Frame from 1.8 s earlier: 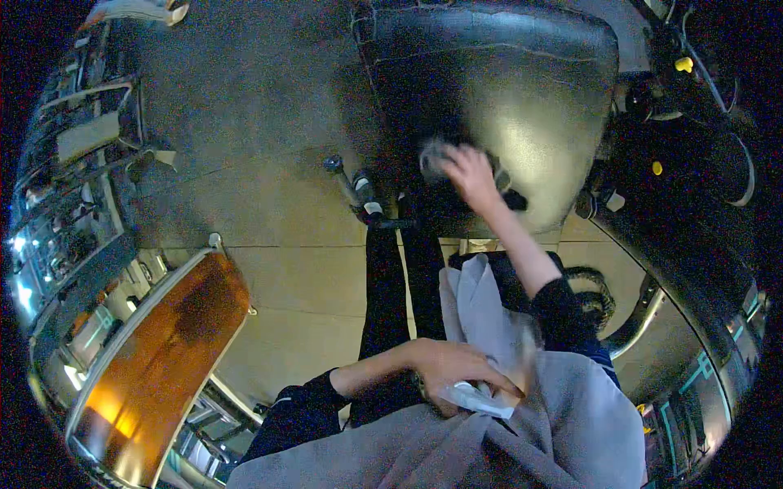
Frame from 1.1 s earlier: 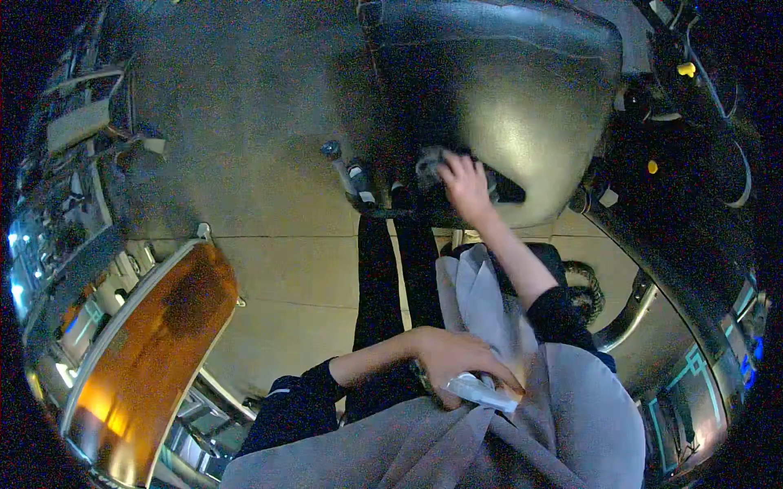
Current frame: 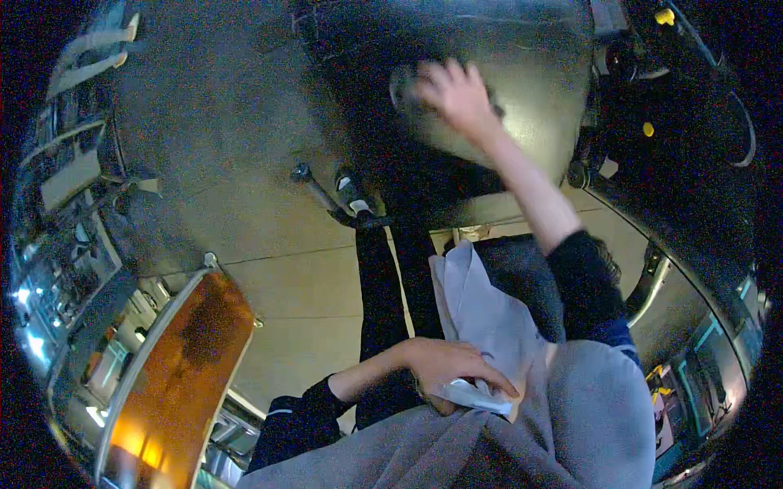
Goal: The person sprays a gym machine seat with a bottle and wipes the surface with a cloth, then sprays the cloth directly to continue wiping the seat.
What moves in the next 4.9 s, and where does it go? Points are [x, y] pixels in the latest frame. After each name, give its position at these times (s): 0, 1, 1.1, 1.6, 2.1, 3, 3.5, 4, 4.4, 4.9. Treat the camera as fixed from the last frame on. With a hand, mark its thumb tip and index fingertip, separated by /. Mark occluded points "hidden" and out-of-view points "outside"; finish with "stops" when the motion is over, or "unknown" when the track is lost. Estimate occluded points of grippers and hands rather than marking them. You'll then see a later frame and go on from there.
dark gray cloth: [428, 93] [493, 14] [490, 17] [480, 145] [467, 166] [495, 54] [471, 166] [486, 116] [510, 79] [383, 144]
clear spray bottle with white nozzle: [471, 394] [505, 388] [502, 393] [501, 393] [509, 399] [502, 403] [507, 403] [508, 407] [503, 403] [491, 412]
left hand: [448, 416]/[515, 391] [484, 412]/[541, 385] [479, 411]/[542, 387] [480, 412]/[545, 381] [490, 418]/[552, 387] [482, 423]/[545, 393] [485, 425]/[549, 393] [491, 431]/[550, 397] [480, 426]/[541, 397] [470, 420]/[505, 392]
right hand: [439, 96]/[419, 86] [508, 16]/[494, 3] [505, 29]/[487, 15] [476, 148]/[467, 140] [461, 170]/[452, 158] [501, 56]/[491, 43] [466, 168]/[457, 157] [488, 128]/[482, 102] [513, 79]/[504, 62] [354, 146]/[350, 137]

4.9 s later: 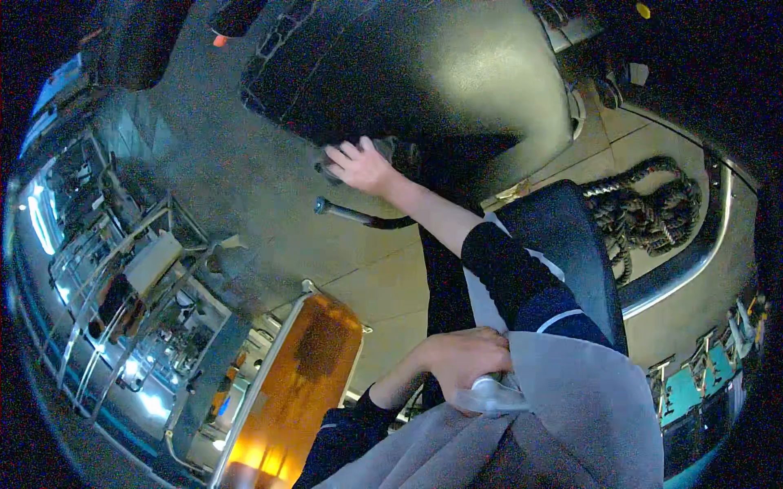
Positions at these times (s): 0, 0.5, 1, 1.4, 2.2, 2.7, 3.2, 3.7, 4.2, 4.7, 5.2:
dark gray cloth: [365, 160] [506, 10] [346, 134] [421, 50] [432, 175] [515, 152] [555, 127] [425, 196] [558, 116] [465, 181] [529, 139]
clear spray bottle with white nozzle: [494, 395] [493, 397] [475, 395] [484, 406] [456, 389] [454, 389] [464, 390] [435, 387] [458, 380] [478, 395] [462, 396]
left hand: [468, 402]/[514, 373] [454, 426]/[537, 388] [448, 414]/[511, 393] [454, 430]/[530, 396] [430, 406]/[493, 397] [418, 407]/[492, 387] [433, 412]/[502, 395] [410, 398]/[466, 387] [423, 392]/[491, 381] [449, 401]/[499, 396] [432, 399]/[477, 395]
right hand: [340, 174]/[335, 168] outside [328, 144]/[319, 140] [425, 45]/[403, 34] [420, 199]/[407, 198] [515, 169]/[502, 173] [562, 146]/[544, 150] [420, 217]/[408, 221] [571, 126]/[561, 124] [460, 200]/[449, 201] [540, 149]/[529, 147]

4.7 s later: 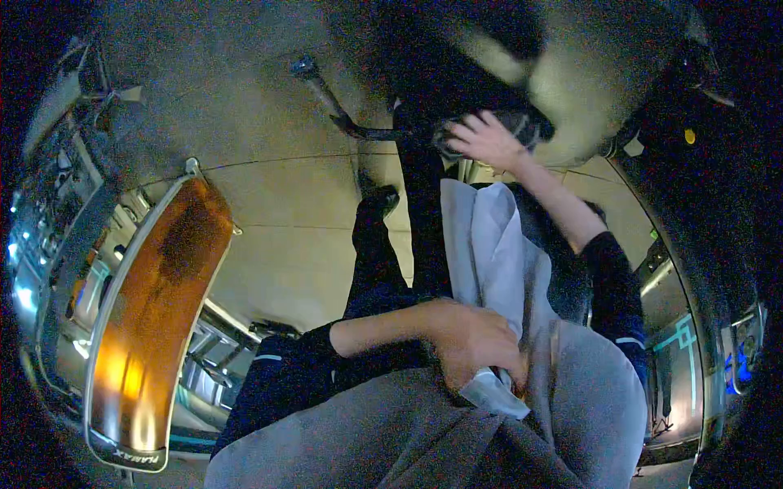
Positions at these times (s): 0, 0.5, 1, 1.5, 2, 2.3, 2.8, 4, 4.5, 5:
dark gray cloth: [485, 134] [559, 140] [540, 138] [466, 132] [596, 147] [532, 133] [463, 130] [438, 138] [326, 266] [368, 288]
clear spray bottle with white nozzle: [492, 392] [480, 395] [468, 397] [490, 395] [490, 392] [487, 392] [503, 391] [351, 433] [236, 421] [178, 411]
left hand: [451, 396]/[516, 396] [440, 396]/[491, 393] [430, 401]/[489, 403] [458, 405]/[516, 398] [460, 390]/[510, 378] [458, 392]/[502, 378] [479, 402]/[528, 386] [335, 447]/[398, 440] [259, 424]/[263, 409] [193, 428]/[187, 392]
right hand: [468, 149]/[454, 143] [562, 155]/[553, 146] [532, 153]/[516, 145] [432, 146]/[422, 141] [592, 158]/[585, 146] [509, 144]/[500, 136] [429, 157]/[428, 152] [390, 158]/[384, 151] [332, 276]/[314, 264] [360, 292]/[367, 283]

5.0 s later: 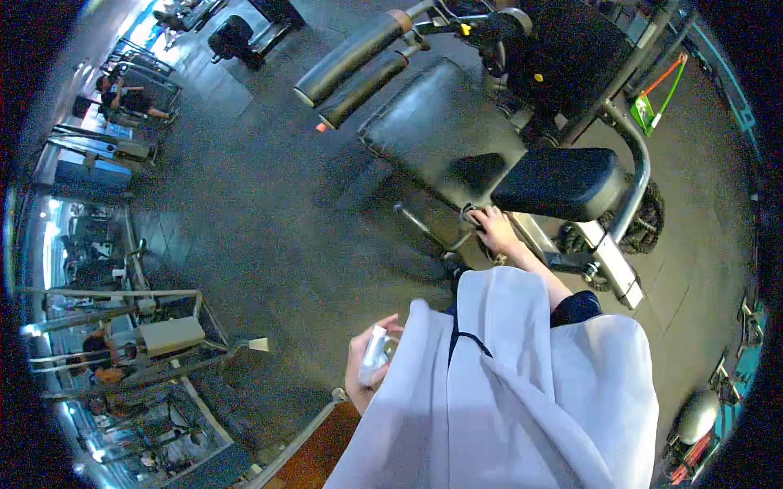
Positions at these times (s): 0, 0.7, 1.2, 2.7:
dark gray cloth: [476, 221] [465, 370] hidden [368, 112]
clear spray bottle with white nozzle: [377, 355] [259, 373] [325, 398] [324, 185]
left hand: [394, 351]/[391, 316] [267, 383]/[277, 368] [332, 411]/[345, 402] [330, 190]/[339, 183]
right hand: [479, 234]/[470, 213] [465, 373]/[471, 360] [446, 441]/[461, 438] [365, 126]/[368, 110]

